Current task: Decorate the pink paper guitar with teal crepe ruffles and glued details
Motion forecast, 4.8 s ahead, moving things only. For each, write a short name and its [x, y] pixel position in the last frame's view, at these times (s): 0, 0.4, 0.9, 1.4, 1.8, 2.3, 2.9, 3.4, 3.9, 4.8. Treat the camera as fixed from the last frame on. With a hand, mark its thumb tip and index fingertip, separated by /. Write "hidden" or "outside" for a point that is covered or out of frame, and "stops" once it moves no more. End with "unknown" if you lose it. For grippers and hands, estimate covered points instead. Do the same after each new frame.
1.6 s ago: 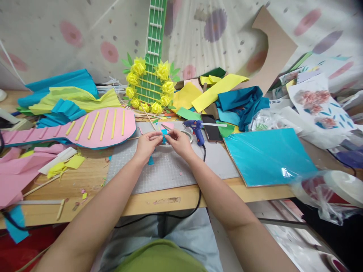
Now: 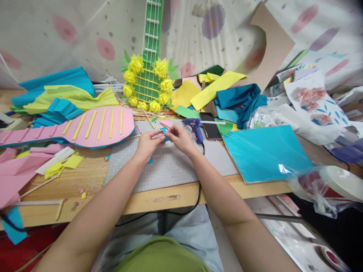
left hand: [168, 136]/[165, 131] [169, 138]/[166, 131] [169, 136]/[164, 127] [168, 137]/[163, 128] [168, 136]/[163, 127] [168, 136]/[165, 129] [165, 135]/[162, 132] [166, 136]/[161, 132] [167, 136]/[160, 132] [163, 134]/[149, 135]

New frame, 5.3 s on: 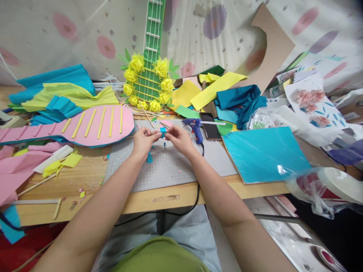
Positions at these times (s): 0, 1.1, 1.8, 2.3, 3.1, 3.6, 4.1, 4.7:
white-handled scissors: [185, 131] [185, 131] [185, 131] [176, 135] [172, 133] [168, 139] [167, 141] [172, 135]
thin stick wrapped in teal crepe: [161, 131] [162, 133] [162, 133] [155, 132] [151, 129] [148, 127] [150, 128] [150, 131]
left hand: [163, 133]/[149, 135] [163, 135]/[152, 133] [162, 134]/[152, 131] [155, 131]/[144, 130] [149, 129]/[141, 130] [146, 128]/[139, 130] [148, 129]/[140, 131] [149, 130]/[140, 131]
right hand: [165, 134]/[167, 135] [163, 138]/[168, 132] [163, 138]/[167, 132] [179, 136]/[179, 136] [174, 137]/[174, 135] [164, 151]/[172, 137] [163, 152]/[171, 141] [172, 139]/[177, 137]

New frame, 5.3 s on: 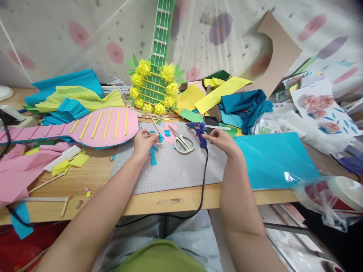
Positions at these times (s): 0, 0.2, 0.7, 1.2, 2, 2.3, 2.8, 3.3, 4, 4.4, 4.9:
blue hot glue gun: [199, 129] [198, 129] [189, 132] [185, 135] [185, 134] [186, 133] [185, 133] [185, 134] [199, 128] [206, 123] [194, 128]
right hand: [202, 136]/[208, 139] [193, 135]/[198, 133] [186, 137]/[187, 143] [180, 141]/[182, 142] [181, 140]/[181, 139] [181, 139]/[181, 138] [181, 139]/[180, 138] [181, 140]/[181, 139] [194, 133]/[196, 138] [199, 127]/[201, 134] [188, 132]/[196, 129]

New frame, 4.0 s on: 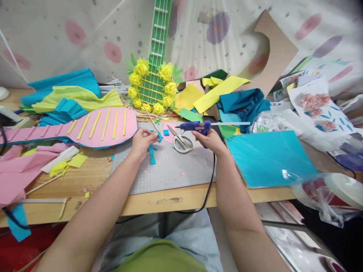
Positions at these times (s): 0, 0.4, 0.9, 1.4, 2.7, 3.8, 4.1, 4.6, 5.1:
white-handled scissors: [180, 140] [180, 140] [180, 140] [180, 140] [180, 140] [180, 140] [180, 140] [178, 135] [167, 146]
blue hot glue gun: [197, 127] [204, 122] [193, 127] stops
thin stick wrapped in teal crepe: [158, 135] [157, 135] [157, 136] [159, 139] [161, 138] [165, 141] [161, 140] [158, 136] [154, 137]
left hand: [159, 134]/[150, 133] [156, 132]/[146, 132] [159, 132]/[147, 134] [164, 134]/[152, 136] [162, 135]/[159, 142] [169, 138]/[165, 138] [165, 138]/[163, 137] [158, 133]/[159, 136] [158, 132]/[156, 137]
right hand: [192, 132]/[195, 138] [198, 126]/[199, 133] [187, 132]/[194, 129] [163, 141]/[166, 142] [167, 141]/[167, 146] [167, 143]/[169, 147] [178, 136]/[179, 138] [178, 139]/[180, 137] [162, 150]/[169, 143]

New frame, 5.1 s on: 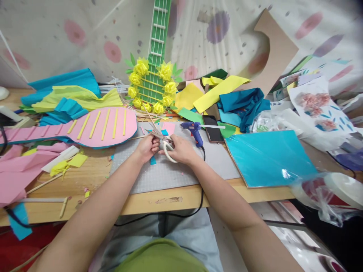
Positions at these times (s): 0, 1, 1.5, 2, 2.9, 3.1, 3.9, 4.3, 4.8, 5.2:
white-handled scissors: [166, 146] [168, 144] [168, 143] [177, 138] [184, 137] stops
thin stick wrapped in teal crepe: [154, 137] [149, 130] [150, 130] [149, 129] [157, 124] [156, 127] [143, 134] stops
long teal crepe scrap: [153, 161] [153, 161] [153, 161] [153, 161] [153, 161] [153, 161] [151, 143] [145, 132] [133, 131] hidden
left hand: [157, 132]/[155, 137] [158, 130]/[153, 139] [156, 129]/[152, 139] [146, 123]/[145, 130] [150, 132]/[149, 129] [149, 137]/[150, 135] [146, 132]/[147, 132] [137, 125]/[141, 125] [131, 122]/[136, 121] unknown
right hand: [162, 150]/[169, 143] [164, 148]/[172, 147] [165, 146]/[172, 147] [178, 140]/[183, 135] [162, 144]/[163, 143] [163, 137]/[161, 137] [168, 132]/[164, 130] [163, 135]/[161, 135] [152, 140]/[151, 139] [158, 135]/[156, 137]

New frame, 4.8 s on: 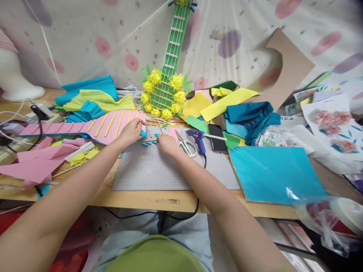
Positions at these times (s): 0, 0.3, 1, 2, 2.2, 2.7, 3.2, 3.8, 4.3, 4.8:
crumpled yellow crepe scrap: [78, 159] [78, 159] [78, 159] [78, 159] [78, 159] [78, 159] [78, 159] [78, 159] [78, 159] [104, 149]
right hand: [159, 142]/[157, 142] [164, 139]/[162, 140] [156, 133]/[153, 132] [157, 121]/[156, 122] [167, 124]/[167, 124] [154, 124]/[154, 126] [152, 136]/[150, 133] [148, 134]/[148, 131] [156, 141]/[155, 141] [160, 144]/[159, 144]

